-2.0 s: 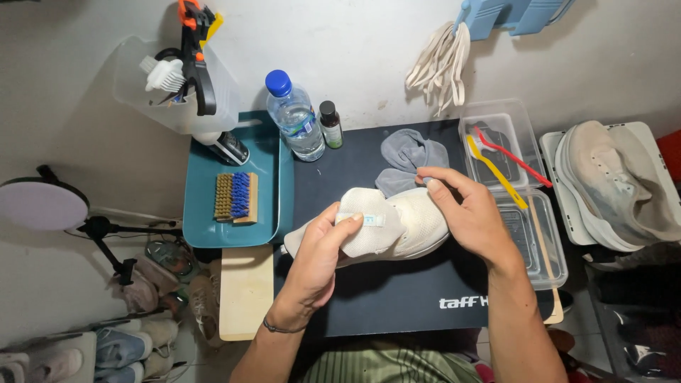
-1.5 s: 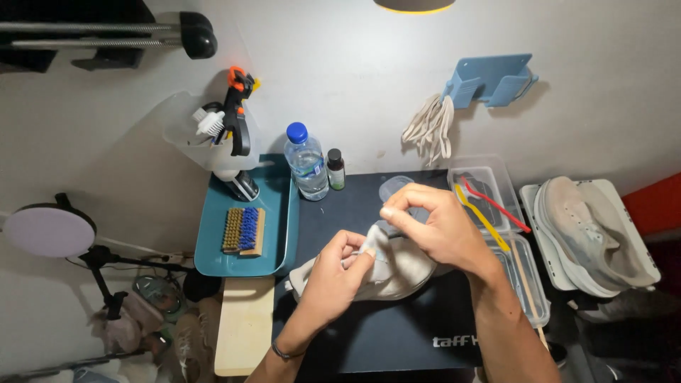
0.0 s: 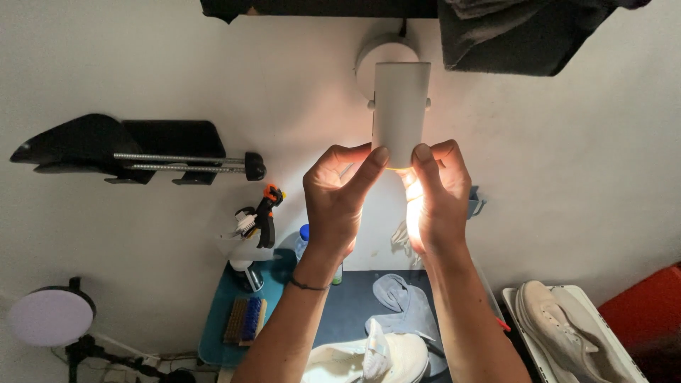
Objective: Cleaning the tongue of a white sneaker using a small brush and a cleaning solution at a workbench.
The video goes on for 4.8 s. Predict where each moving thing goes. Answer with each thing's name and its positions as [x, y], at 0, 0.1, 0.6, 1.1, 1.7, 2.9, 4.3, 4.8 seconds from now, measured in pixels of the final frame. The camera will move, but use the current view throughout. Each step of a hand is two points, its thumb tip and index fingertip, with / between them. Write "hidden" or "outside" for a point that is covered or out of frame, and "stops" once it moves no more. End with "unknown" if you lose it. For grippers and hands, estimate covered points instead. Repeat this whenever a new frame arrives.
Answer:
white sneaker: [367, 360] [367, 360] [367, 360] [367, 360] [363, 353] [362, 349] stops
grey cleaning cloth: [406, 311] [406, 311] [406, 311] [406, 311] [406, 311] [396, 297] [382, 313] [383, 313]
white cylindrical spotlight: [400, 113] [399, 115] [399, 115] [398, 136] hidden hidden hidden hidden
left hand: [388, 154]/[380, 155] [387, 152]/[381, 154] [387, 152]/[381, 153] [344, 224]/[351, 232] [358, 342]/[361, 345] [356, 356]/[358, 357] [349, 343]/[355, 351] [357, 351]/[357, 363]
right hand: [412, 146]/[411, 155] [413, 147]/[411, 157] [416, 147]/[412, 161] [407, 217]/[400, 238] [390, 327]/[380, 328] [402, 317]/[418, 297] [415, 327]/[415, 359] [413, 333]/[400, 352]

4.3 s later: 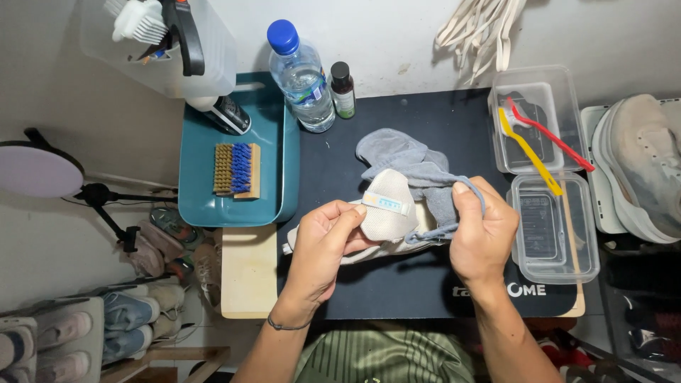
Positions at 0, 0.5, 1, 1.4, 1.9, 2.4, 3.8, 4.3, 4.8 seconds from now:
white sneaker: [372, 221] [375, 223] [379, 242] [384, 235] [386, 225] [379, 224] [371, 223] [381, 217] [381, 216]
grey cleaning cloth: [413, 172] [416, 180] [423, 185] [422, 185] [419, 182] [419, 181] [394, 172] [416, 116] [413, 126]
left hand: [362, 208]/[371, 215] [373, 217]/[373, 231] [383, 222]/[396, 220] [386, 209]/[388, 183] [388, 207]/[388, 197] [372, 205]/[367, 186] [365, 214]/[362, 221] [360, 217]/[361, 221] [362, 221]/[364, 192]
right hand: [461, 184]/[455, 225] [462, 201]/[437, 222] [410, 225]/[406, 217] [408, 209]/[401, 206] [434, 204]/[415, 201] [399, 219]/[414, 235] [388, 174]/[396, 187] [460, 110]/[451, 93] [453, 142]/[454, 117]

